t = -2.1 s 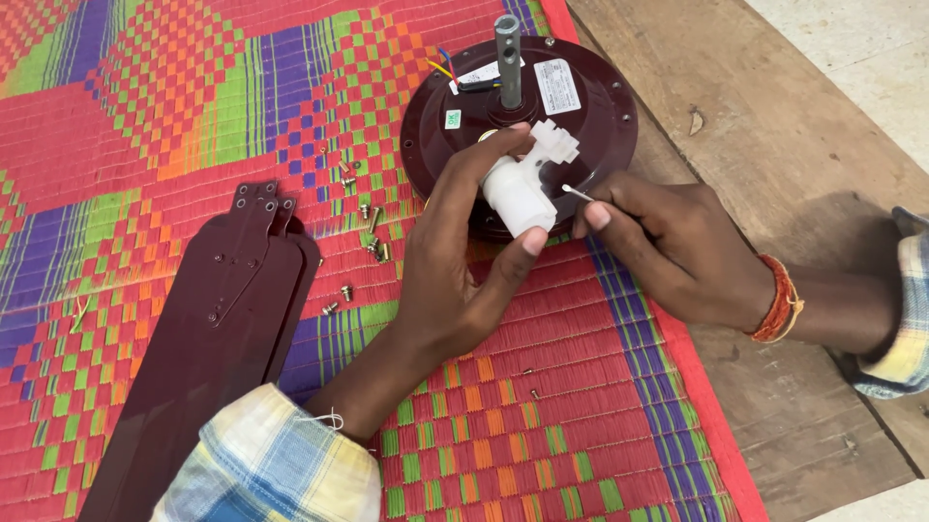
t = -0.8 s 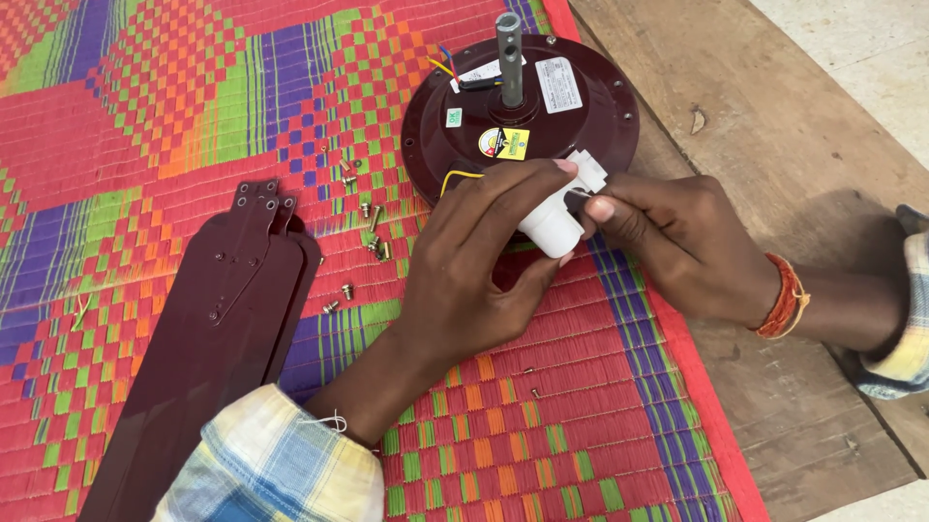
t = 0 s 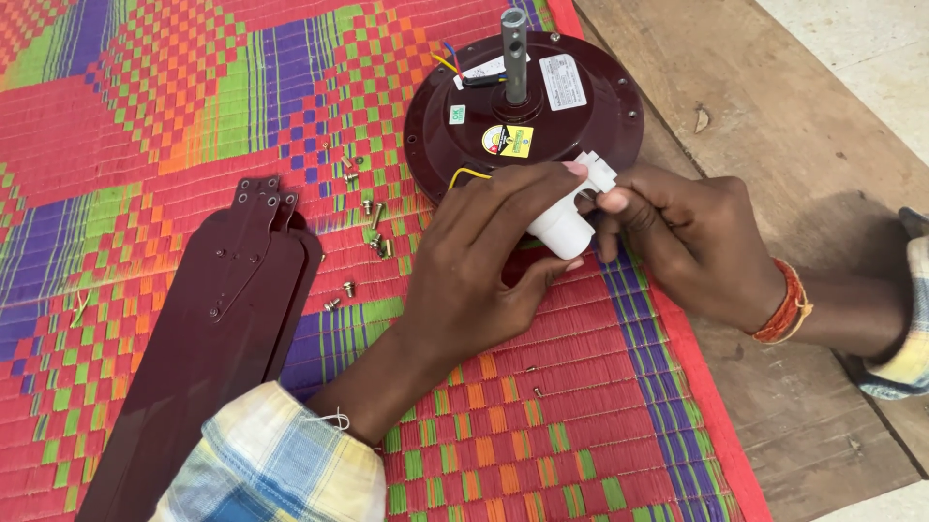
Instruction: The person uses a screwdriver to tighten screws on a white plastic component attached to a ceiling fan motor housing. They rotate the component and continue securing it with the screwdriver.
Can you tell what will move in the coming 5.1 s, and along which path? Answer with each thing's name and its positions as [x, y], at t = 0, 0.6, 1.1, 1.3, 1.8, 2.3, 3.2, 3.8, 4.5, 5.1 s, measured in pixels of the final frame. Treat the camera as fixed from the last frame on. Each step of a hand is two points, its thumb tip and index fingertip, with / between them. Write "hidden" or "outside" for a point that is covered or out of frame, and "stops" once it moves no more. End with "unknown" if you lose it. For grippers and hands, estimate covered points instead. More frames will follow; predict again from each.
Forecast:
white plastic capacitor holder with connector: [562, 220] [556, 220] [544, 213] [541, 207] [532, 201] [531, 201] [530, 204] [501, 182] [490, 171] [504, 178]
small screwdriver: [601, 196] [599, 199] [572, 203] [571, 205] [579, 197] [580, 194] [582, 196] [590, 198] stops
left hand: [576, 260]/[572, 176] [574, 257]/[566, 171] [567, 247]/[549, 167] [559, 239]/[543, 169] [552, 234]/[536, 165] [555, 234]/[535, 158] [553, 232]/[535, 158] [546, 209]/[499, 141] [532, 201]/[488, 136] [532, 205]/[516, 151]
right hand: [606, 199]/[588, 208] [591, 213]/[599, 197] [589, 224]/[573, 190] [586, 239]/[567, 186] [609, 212]/[582, 172] [614, 205]/[585, 171] [586, 221]/[580, 181] [593, 214]/[582, 182] stops

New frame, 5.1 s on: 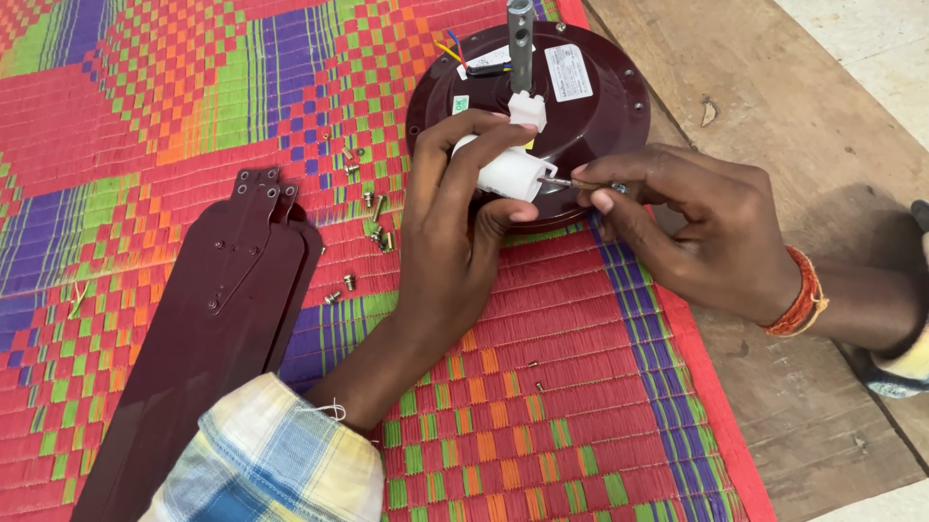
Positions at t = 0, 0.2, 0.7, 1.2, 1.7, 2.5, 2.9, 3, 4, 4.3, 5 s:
white plastic capacitor holder with connector: [508, 168] [508, 171] [508, 171] [511, 175] [515, 177] [520, 188] [512, 175] [503, 172] [511, 172] stops
small screwdriver: [598, 186] [601, 194] [605, 199] [601, 206] [605, 206] [601, 222] [614, 206] stops
left hand: [536, 196]/[520, 140] [516, 181]/[513, 148] [512, 182]/[513, 151] [516, 182]/[517, 155] [528, 185]/[525, 158] [508, 193]/[532, 164] [522, 196]/[534, 167] [514, 189]/[531, 161] [516, 195]/[540, 164] stops
right hand: [602, 201]/[586, 174] [592, 210]/[586, 183] [588, 212]/[585, 186] [585, 219]/[582, 192] [589, 220]/[583, 191] [582, 237]/[576, 209] [595, 215]/[596, 192] [593, 216]/[593, 195] [592, 216]/[605, 195] [591, 218]/[608, 199] [593, 215]/[613, 199]

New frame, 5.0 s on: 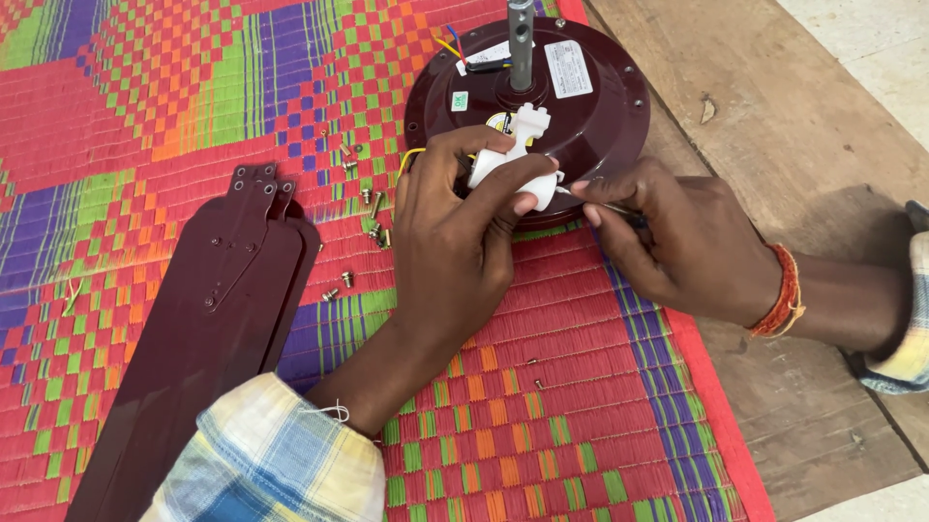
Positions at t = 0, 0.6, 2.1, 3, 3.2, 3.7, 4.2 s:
small screwdriver: [614, 207] [614, 206] [610, 217] [582, 203] stops
right hand: [594, 215]/[615, 199] [593, 215]/[610, 196] [586, 225]/[606, 207] [593, 209]/[605, 215] [589, 208]/[608, 212] [586, 219]/[594, 210] [588, 217]/[589, 200]

